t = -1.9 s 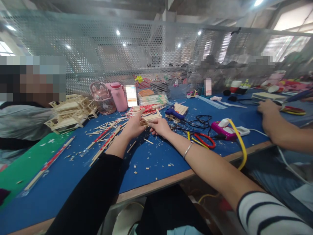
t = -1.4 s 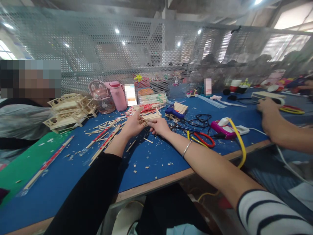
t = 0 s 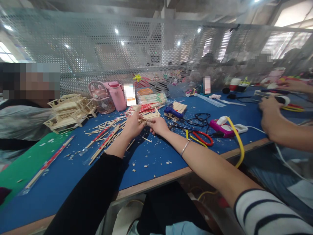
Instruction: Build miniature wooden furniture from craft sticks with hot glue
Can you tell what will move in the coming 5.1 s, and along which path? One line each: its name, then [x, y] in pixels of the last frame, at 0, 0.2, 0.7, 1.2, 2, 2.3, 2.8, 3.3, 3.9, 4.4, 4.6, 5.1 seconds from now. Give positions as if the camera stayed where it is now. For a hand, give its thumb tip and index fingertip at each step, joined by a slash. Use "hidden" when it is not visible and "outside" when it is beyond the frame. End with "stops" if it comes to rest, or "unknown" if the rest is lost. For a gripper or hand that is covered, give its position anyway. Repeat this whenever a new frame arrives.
left hand: [146, 122]/[141, 105] [146, 122]/[141, 106] [142, 123]/[140, 106] [124, 118]/[120, 105] [120, 112]/[120, 109] [118, 111]/[123, 115] [126, 114]/[130, 116] [122, 114]/[124, 116] [131, 117]/[129, 115] [131, 119]/[131, 116] [131, 122]/[130, 117] [129, 122]/[128, 118]
right hand: [147, 123]/[145, 125] [147, 123]/[146, 126] [149, 123]/[146, 126] [150, 125]/[145, 122] [153, 117]/[156, 125] [156, 111]/[159, 122] [164, 106]/[165, 111] [163, 108]/[166, 109] [149, 123]/[149, 122] [148, 125]/[149, 122] [152, 112]/[151, 112] [136, 120]/[139, 116]

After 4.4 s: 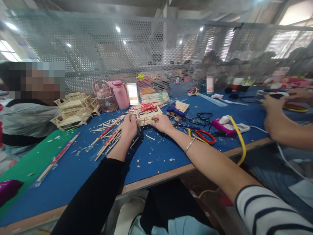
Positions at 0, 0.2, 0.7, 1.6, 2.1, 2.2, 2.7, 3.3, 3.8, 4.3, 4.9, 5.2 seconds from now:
short wooden stick: hidden hidden hidden hidden hidden hidden hidden hidden [134, 118] [110, 109] [136, 114] [146, 120]
left hand: [134, 117]/[134, 115] [134, 121]/[133, 116] [133, 121]/[132, 116] [149, 119]/[144, 109] [145, 117]/[140, 108] [147, 119]/[142, 109] [147, 120]/[144, 111] [139, 123]/[139, 110] [133, 117]/[126, 104] [106, 106]/[117, 110] [139, 113]/[141, 114] [148, 117]/[149, 121]
right hand: [151, 124]/[152, 121] [155, 111]/[154, 111] [139, 119]/[142, 115] [149, 117]/[149, 114] [147, 120]/[149, 124] [148, 123]/[148, 125] [149, 123]/[148, 124] [150, 121]/[149, 122] [151, 121]/[149, 122] [152, 128]/[152, 130] [151, 119]/[152, 123] [151, 121]/[149, 122]

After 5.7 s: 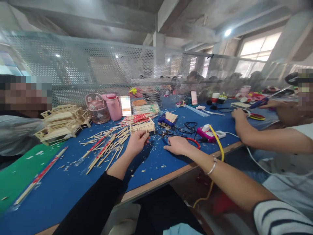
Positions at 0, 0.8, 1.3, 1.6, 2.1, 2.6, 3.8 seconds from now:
blue-handled cutting pliers: [165, 137] [157, 128] [163, 131] [164, 131] [166, 131] [163, 134] [161, 140]
left hand: [151, 133]/[151, 135] [151, 130]/[150, 134] [154, 131]/[155, 135] [155, 131]/[155, 138] [155, 132]/[156, 134] [155, 133]/[154, 142] [146, 129]/[149, 135]
right hand: [166, 146]/[171, 145] [160, 136]/[161, 131] [167, 145]/[159, 125] [158, 145]/[154, 127] [172, 141]/[163, 130] [172, 143]/[163, 133] [165, 147]/[169, 140]

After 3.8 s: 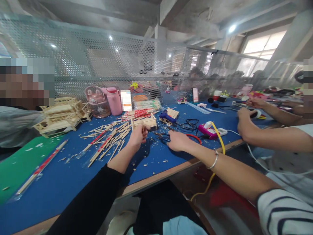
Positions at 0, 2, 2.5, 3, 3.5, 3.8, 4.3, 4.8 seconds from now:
blue-handled cutting pliers: [162, 136] [165, 147] stops
right hand: [166, 143]/[169, 136] [145, 130]/[144, 128] [146, 130]/[145, 128] [148, 127]/[147, 127] [151, 136]/[153, 135] [145, 125]/[143, 125] stops

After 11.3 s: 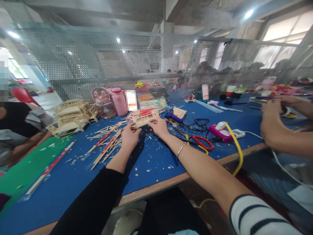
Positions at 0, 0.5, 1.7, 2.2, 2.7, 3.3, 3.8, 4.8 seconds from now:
right hand: [149, 124]/[148, 123] [148, 125]/[148, 124] [148, 126]/[148, 125] [149, 141]/[147, 140] [151, 137]/[152, 136] [150, 118]/[151, 120] [149, 122]/[149, 123] [149, 122]/[148, 123]

